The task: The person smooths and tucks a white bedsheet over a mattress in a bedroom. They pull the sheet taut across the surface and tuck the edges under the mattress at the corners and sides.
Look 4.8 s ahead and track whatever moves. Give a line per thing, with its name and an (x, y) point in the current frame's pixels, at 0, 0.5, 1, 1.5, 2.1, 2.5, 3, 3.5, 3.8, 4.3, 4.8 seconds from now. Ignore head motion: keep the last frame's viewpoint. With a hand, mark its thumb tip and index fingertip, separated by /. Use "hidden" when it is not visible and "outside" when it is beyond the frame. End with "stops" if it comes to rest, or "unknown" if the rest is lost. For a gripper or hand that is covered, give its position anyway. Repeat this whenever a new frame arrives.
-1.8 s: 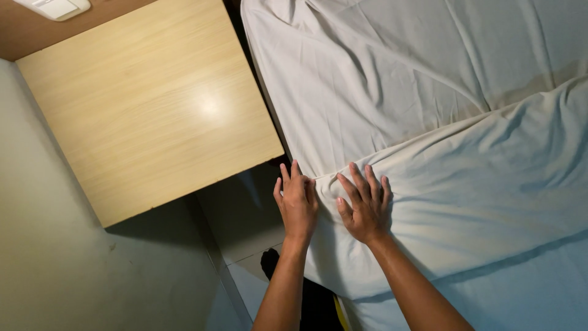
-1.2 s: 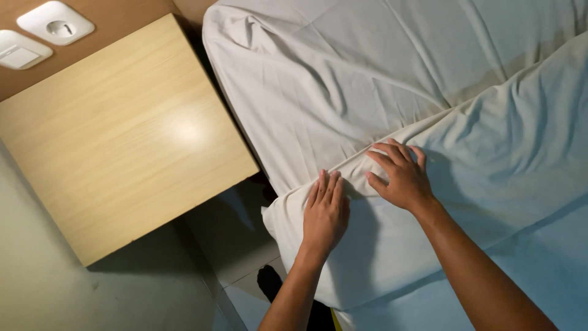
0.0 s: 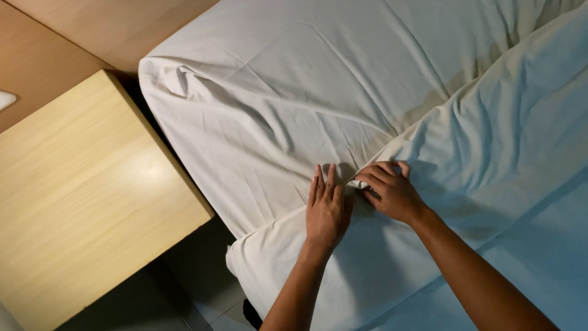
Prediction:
folded white bedsheet: (441, 188) (449, 179) (466, 181) (480, 192) (476, 204) (461, 202) (461, 211) (442, 217) (412, 233) (401, 236) (382, 247)
left hand: (350, 197)/(341, 184) (350, 183)/(341, 177) (341, 182)/(339, 176) (350, 183)/(345, 168) (383, 191)/(388, 164) (352, 235)/(361, 209) (320, 248)/(311, 222) (273, 260)/(258, 240) (255, 262)/(244, 241) (262, 258)/(252, 256) (251, 262)/(245, 265)
right hand: (362, 191)/(358, 178) (373, 177)/(378, 164) (397, 185)/(411, 161) (399, 195)/(412, 172) (401, 209)/(419, 184) (393, 246)/(395, 220) (360, 239)/(369, 212) (317, 264)/(320, 235) (314, 263)/(319, 234) (316, 259)/(322, 230) (263, 259)/(258, 235)

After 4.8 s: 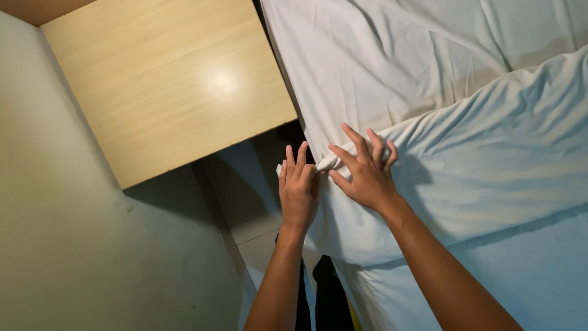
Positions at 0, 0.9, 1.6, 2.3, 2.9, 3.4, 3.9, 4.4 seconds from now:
folded white bedsheet: (459, 170) (460, 168) (495, 156) (504, 145) (488, 151) (480, 140) (485, 131) (501, 121)
left hand: (319, 173)/(314, 174) (315, 173)/(306, 161) (368, 173)/(364, 147) (367, 166)/(370, 140) (341, 239)/(333, 209) (332, 234)/(310, 207) (331, 237)/(319, 208) (362, 219)/(339, 186)
right hand: (332, 170)/(332, 146) (335, 175)/(336, 148) (370, 198)/(380, 170) (445, 179)/(460, 158) (351, 227)/(354, 199) (352, 248)/(351, 213) (396, 219)/(378, 196) (401, 198)/(406, 172)

